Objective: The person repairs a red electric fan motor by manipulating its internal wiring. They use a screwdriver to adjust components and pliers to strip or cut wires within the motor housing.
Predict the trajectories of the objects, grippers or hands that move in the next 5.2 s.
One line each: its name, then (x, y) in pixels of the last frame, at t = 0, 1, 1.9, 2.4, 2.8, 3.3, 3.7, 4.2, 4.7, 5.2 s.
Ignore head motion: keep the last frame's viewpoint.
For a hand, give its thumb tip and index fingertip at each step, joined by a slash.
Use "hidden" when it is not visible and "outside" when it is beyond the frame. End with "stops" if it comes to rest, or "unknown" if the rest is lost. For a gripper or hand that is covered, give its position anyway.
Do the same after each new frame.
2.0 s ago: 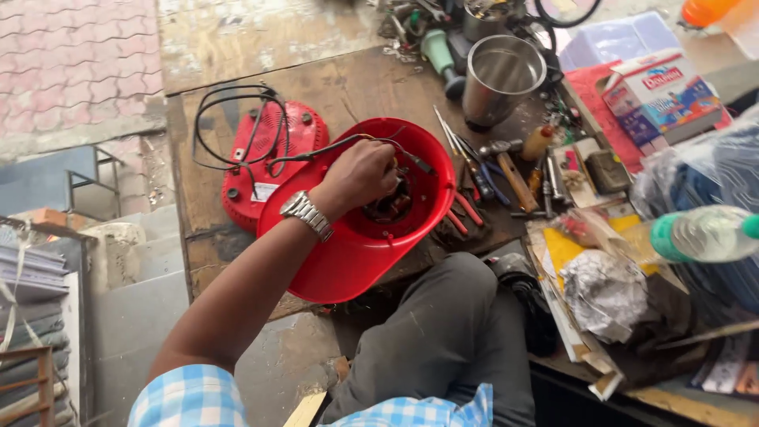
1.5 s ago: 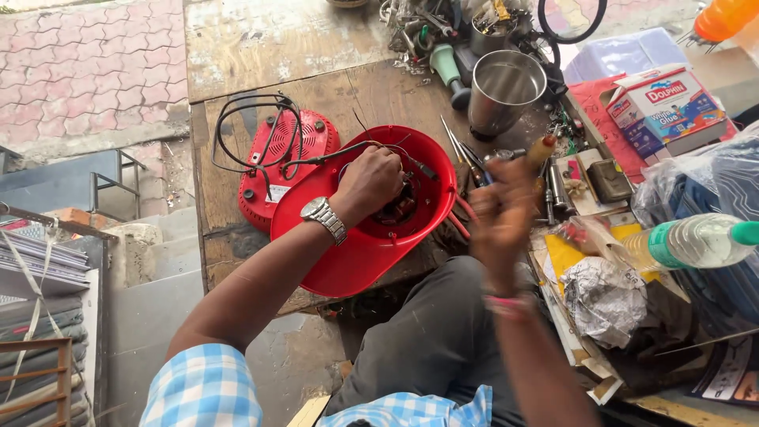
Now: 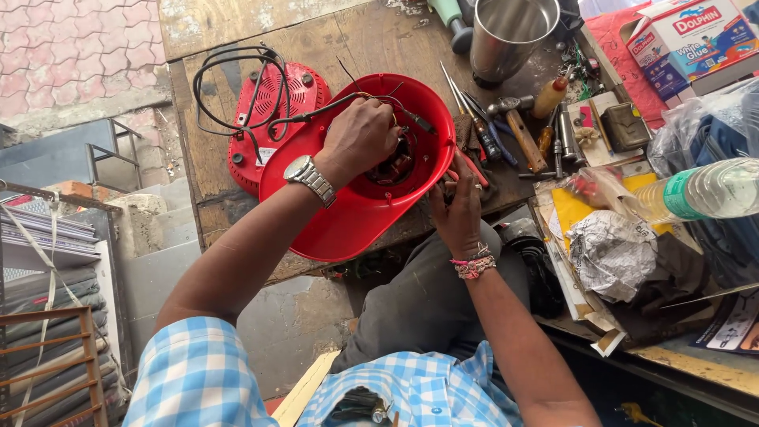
red plastic motor housing: (358, 168) (368, 166) (362, 162) (381, 148) (388, 142) (402, 141) (396, 149) (386, 147) (350, 165) (324, 130)
dark brown cloth: (474, 176) (455, 149) (449, 168) (445, 187) (644, 171) (711, 260) (704, 268) (709, 313) (675, 320) (675, 320)
dark glossy magazine: (728, 325) (728, 325) (728, 325) (728, 325) (728, 325) outside outside outside (758, 344) (758, 344)
left hand: (397, 130)/(384, 127) (394, 231)/(414, 200) (394, 231)/(415, 202) (399, 228)/(416, 196) (400, 226)/(419, 194) (402, 223)/(422, 191) (402, 224)/(421, 191) (401, 227)/(419, 195) (387, 232)/(406, 200) (379, 229)/(406, 200)
right hand: (433, 184)/(456, 153) (439, 177)/(453, 151) (437, 182)/(454, 159) (463, 161)/(461, 148) (640, 211)/(641, 208) (619, 290)/(670, 271) (595, 254)/(654, 236) (657, 295)/(734, 302) (427, 186)/(430, 149) (442, 192)/(441, 175)

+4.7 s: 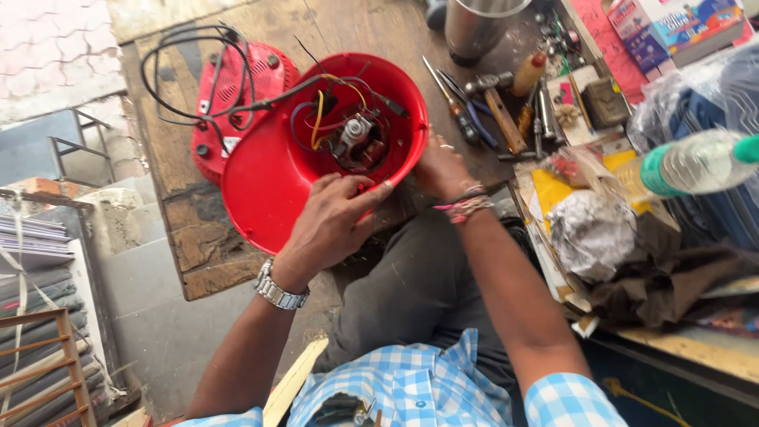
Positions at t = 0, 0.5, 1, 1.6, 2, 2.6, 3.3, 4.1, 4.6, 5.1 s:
red plastic motor housing: (324, 152) (293, 114) (311, 123) (333, 187) (333, 187) (333, 187) (333, 187) (333, 187) (349, 138) (355, 156)
left hand: (371, 217)/(390, 183) (363, 214)/(390, 184) (374, 214)/(405, 188) (387, 257)/(402, 237) (347, 292)/(339, 290) (334, 323)/(332, 331) (343, 326)/(343, 327) (372, 235)/(377, 205) (395, 219)/(410, 196) (420, 106)/(418, 99)
right hand: (413, 166)/(416, 127) (428, 172)/(427, 153) (451, 177)/(454, 144) (430, 284)/(431, 257) (492, 314)/(512, 292) (522, 303)/(498, 318) (513, 292)/(492, 307) (437, 219)/(443, 191) (431, 191)/(427, 187) (430, 137)/(444, 126)

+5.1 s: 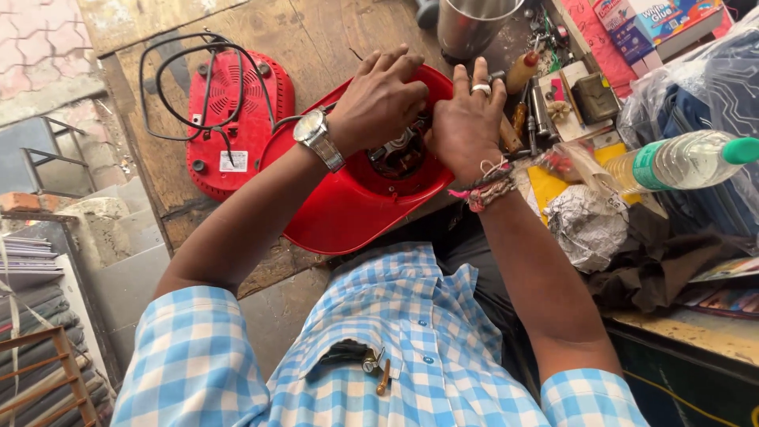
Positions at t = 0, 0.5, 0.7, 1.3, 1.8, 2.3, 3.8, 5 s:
small black switch with wire: hidden hidden hidden hidden hidden (444, 69) (407, 54) (381, 40)
left hand: (422, 103)/(419, 97) (421, 94)/(399, 99) (405, 103)/(383, 104) (417, 92)/(411, 83) (425, 104)/(417, 81) (404, 61)/(404, 61) (402, 51)/(399, 67) (362, 19)/(368, 38)
right hand: (431, 133)/(444, 121) (444, 123)/(447, 123) (449, 121)/(451, 117) (439, 109)/(435, 106) (439, 109)/(439, 101) (437, 74)/(446, 58) (399, 81)/(408, 79) (369, 110)/(386, 114)

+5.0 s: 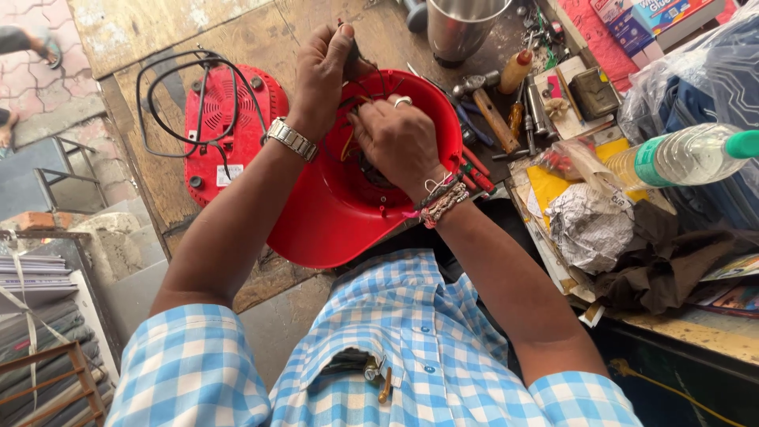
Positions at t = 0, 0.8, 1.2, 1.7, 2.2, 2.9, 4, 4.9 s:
small black switch with wire: (349, 45) (367, 27) (443, 59) hidden hidden hidden hidden hidden
left hand: (340, 23)/(348, 41) (366, 22)/(376, 26) (445, 74)/(447, 57) (342, 11)/outside unknown
right hand: (351, 115)/(369, 118) (450, 89)/(454, 71) (463, 122)/(469, 102) (425, 149)/(421, 141) (413, 162)/(407, 151) stops

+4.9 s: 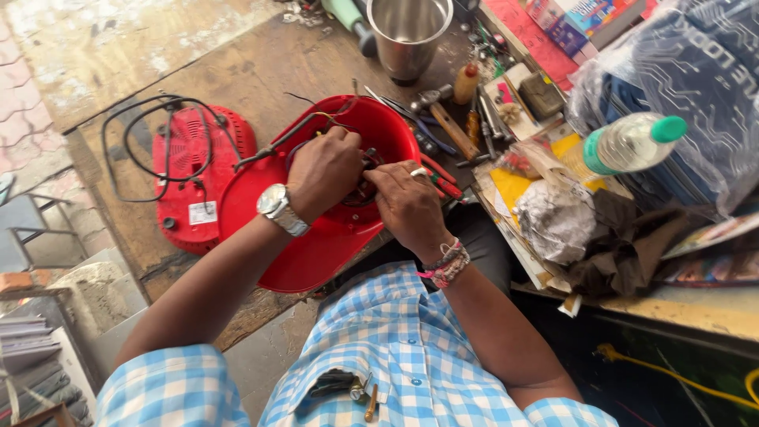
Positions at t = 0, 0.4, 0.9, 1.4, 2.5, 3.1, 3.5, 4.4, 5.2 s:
red plastic motor housing: (320, 193) (311, 203) (309, 206) (311, 202) (318, 197) (319, 198) (316, 200) stops
left hand: (360, 154)/(348, 153) (358, 161)/(348, 155) (356, 158)/(348, 154) (359, 143)/(342, 148) (336, 151)/(333, 159) (338, 164)/(340, 162) (353, 149)/(358, 151) (363, 152)/(354, 152) (363, 150)/(351, 152)

